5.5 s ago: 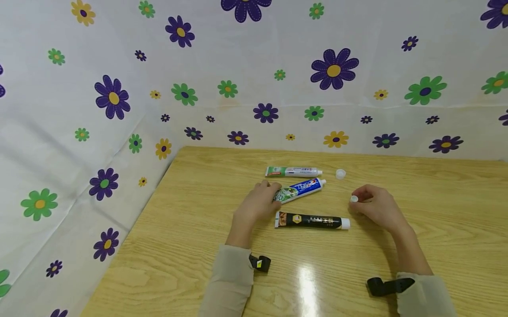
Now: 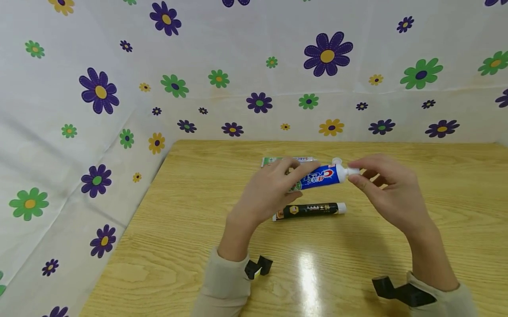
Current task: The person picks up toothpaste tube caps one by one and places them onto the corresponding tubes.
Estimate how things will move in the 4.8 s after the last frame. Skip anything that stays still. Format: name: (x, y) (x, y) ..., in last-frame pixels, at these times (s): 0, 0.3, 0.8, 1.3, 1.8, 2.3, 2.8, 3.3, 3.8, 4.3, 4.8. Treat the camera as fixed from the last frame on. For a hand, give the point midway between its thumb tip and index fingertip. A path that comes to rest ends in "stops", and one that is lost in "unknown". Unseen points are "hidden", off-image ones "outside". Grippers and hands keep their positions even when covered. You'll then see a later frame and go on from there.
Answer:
small white toothpaste cap: (354, 173) (354, 173) (348, 181) (353, 180) (348, 181) (348, 171) (351, 175) (346, 170) (349, 172) (347, 174) (346, 177)
right hand: (337, 171) (339, 172) (331, 182) (335, 182) (334, 177) (336, 172) (339, 173) (337, 173) (339, 174) (334, 177) (334, 172)

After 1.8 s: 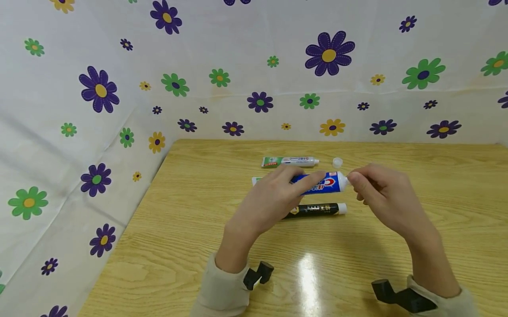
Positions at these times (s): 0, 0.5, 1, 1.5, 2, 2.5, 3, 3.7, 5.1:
small white toothpaste cap: (349, 181) (349, 172) (352, 175) (347, 170) (350, 173) (349, 175) (348, 177) (345, 179) (346, 182)

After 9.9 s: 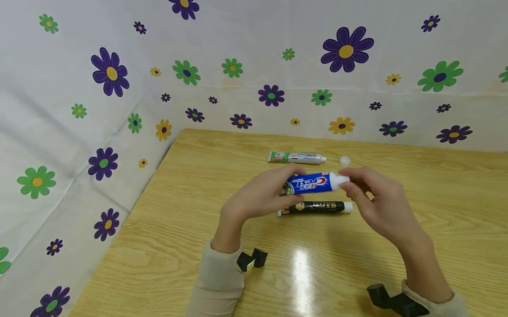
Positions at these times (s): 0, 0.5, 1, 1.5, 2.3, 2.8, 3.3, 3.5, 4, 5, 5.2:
blue and green toothpaste tube: (298, 185) (298, 185) (301, 185) (305, 183) (313, 175) (318, 172) (312, 172) (311, 174) (311, 183) stops
small white toothpaste cap: (344, 180) (343, 183) (344, 185) (348, 182) (360, 174) (367, 171) (354, 173) (350, 178) (345, 185) stops
left hand: (295, 186) (296, 185) (298, 184) (302, 184) (300, 176) (281, 170) (276, 170) (276, 168) (279, 174) (277, 176) (274, 175)
right hand: (327, 181) (326, 184) (328, 186) (334, 178) (349, 174) (355, 171) (340, 173) (336, 176) (336, 185) (333, 181) (335, 181)

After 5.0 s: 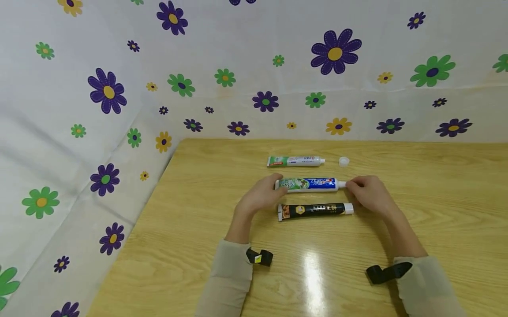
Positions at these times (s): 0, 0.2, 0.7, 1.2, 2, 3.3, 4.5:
white and green toothpaste tube: (295, 161) (295, 161) (295, 161) (296, 162) (298, 159) (306, 172) (310, 177)
wide white toothpaste cap: (344, 161) (344, 161) (344, 161) (344, 162) (350, 158) (360, 165) (351, 175)
left hand: (275, 180) (272, 179) (265, 161) (281, 162) (281, 160) (284, 174) (285, 178)
right hand: (332, 182) (334, 182) (339, 162) (329, 162) (334, 158) (342, 166) (333, 176)

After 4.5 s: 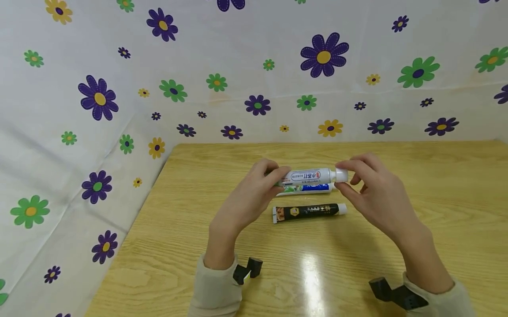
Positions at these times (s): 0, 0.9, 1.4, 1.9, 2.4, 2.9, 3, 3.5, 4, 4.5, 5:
right hand: (325, 177) (333, 171) (335, 174) (331, 177) (331, 177) (334, 169) (334, 169) (336, 173) (328, 186) (330, 174) (332, 171)

